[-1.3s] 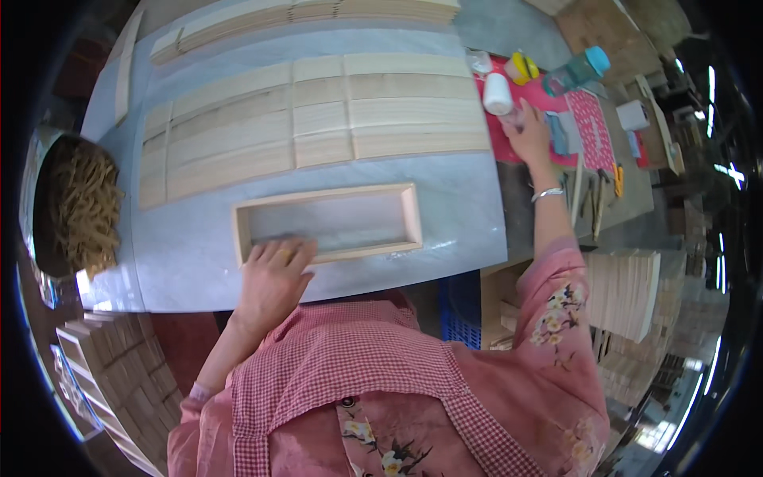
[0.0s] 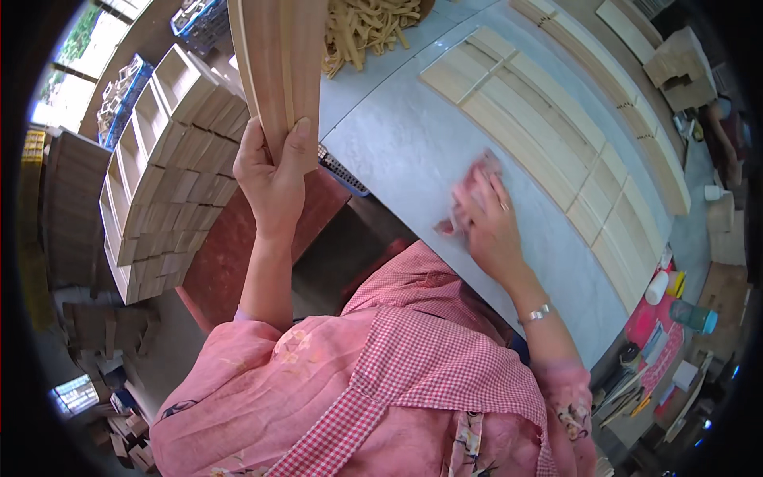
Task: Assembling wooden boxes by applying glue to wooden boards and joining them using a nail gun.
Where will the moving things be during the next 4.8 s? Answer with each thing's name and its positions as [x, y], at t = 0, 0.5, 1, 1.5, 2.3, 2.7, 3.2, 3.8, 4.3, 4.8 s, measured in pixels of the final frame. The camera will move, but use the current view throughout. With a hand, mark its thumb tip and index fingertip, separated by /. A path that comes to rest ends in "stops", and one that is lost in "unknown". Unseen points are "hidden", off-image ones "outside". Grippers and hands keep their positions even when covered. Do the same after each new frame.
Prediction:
rectangular wooden box frame: [278, 66] [420, 101] [536, 260] [527, 254] [548, 259] [541, 247] [548, 254] stops
white glue bottle with red nozzle: [657, 287] [657, 287] [657, 287] [658, 285] [624, 302] [573, 281] [550, 274] [570, 248] [588, 261] [605, 307]
pink wiping rag: [475, 191] [451, 216] [663, 320] [653, 323] stops
left hand: [307, 123]/[299, 117] [375, 168]/[365, 165] [493, 265]/[503, 263] [493, 274]/[497, 262] [517, 291]/[547, 283] [520, 307]/[542, 295] [512, 307]/[527, 298] [516, 307]/[542, 296] stops
right hand: [463, 212]/[455, 193] [460, 227]/[459, 224] [662, 322]/[666, 323] [648, 278]/[654, 290] [619, 311]/[634, 303] [564, 287]/[597, 267] [536, 283]/[571, 255] [553, 253]/[587, 236] [571, 265]/[604, 251] [589, 308]/[620, 301]

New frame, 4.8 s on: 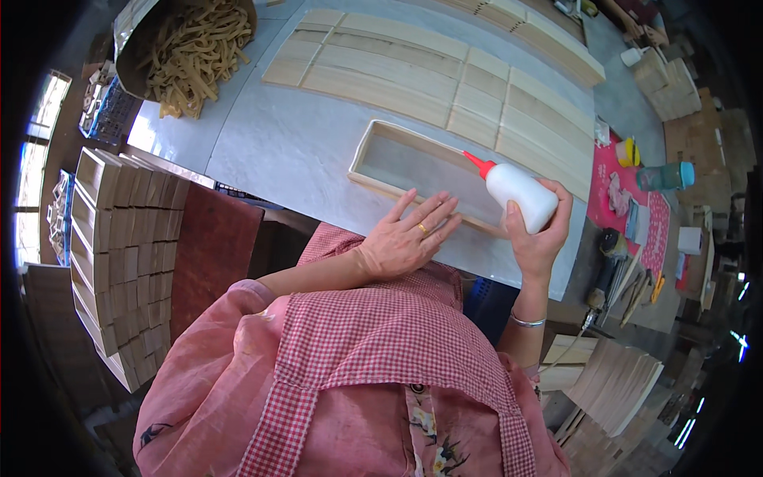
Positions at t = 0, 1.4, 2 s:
white glue bottle with red nozzle: [520, 194] [551, 275] [414, 210]
left hand: [436, 243]/[459, 215] [428, 243]/[453, 213] [424, 251]/[432, 237]
right hand: [511, 207]/[542, 183] [539, 285]/[573, 265] [415, 223]/[444, 187]

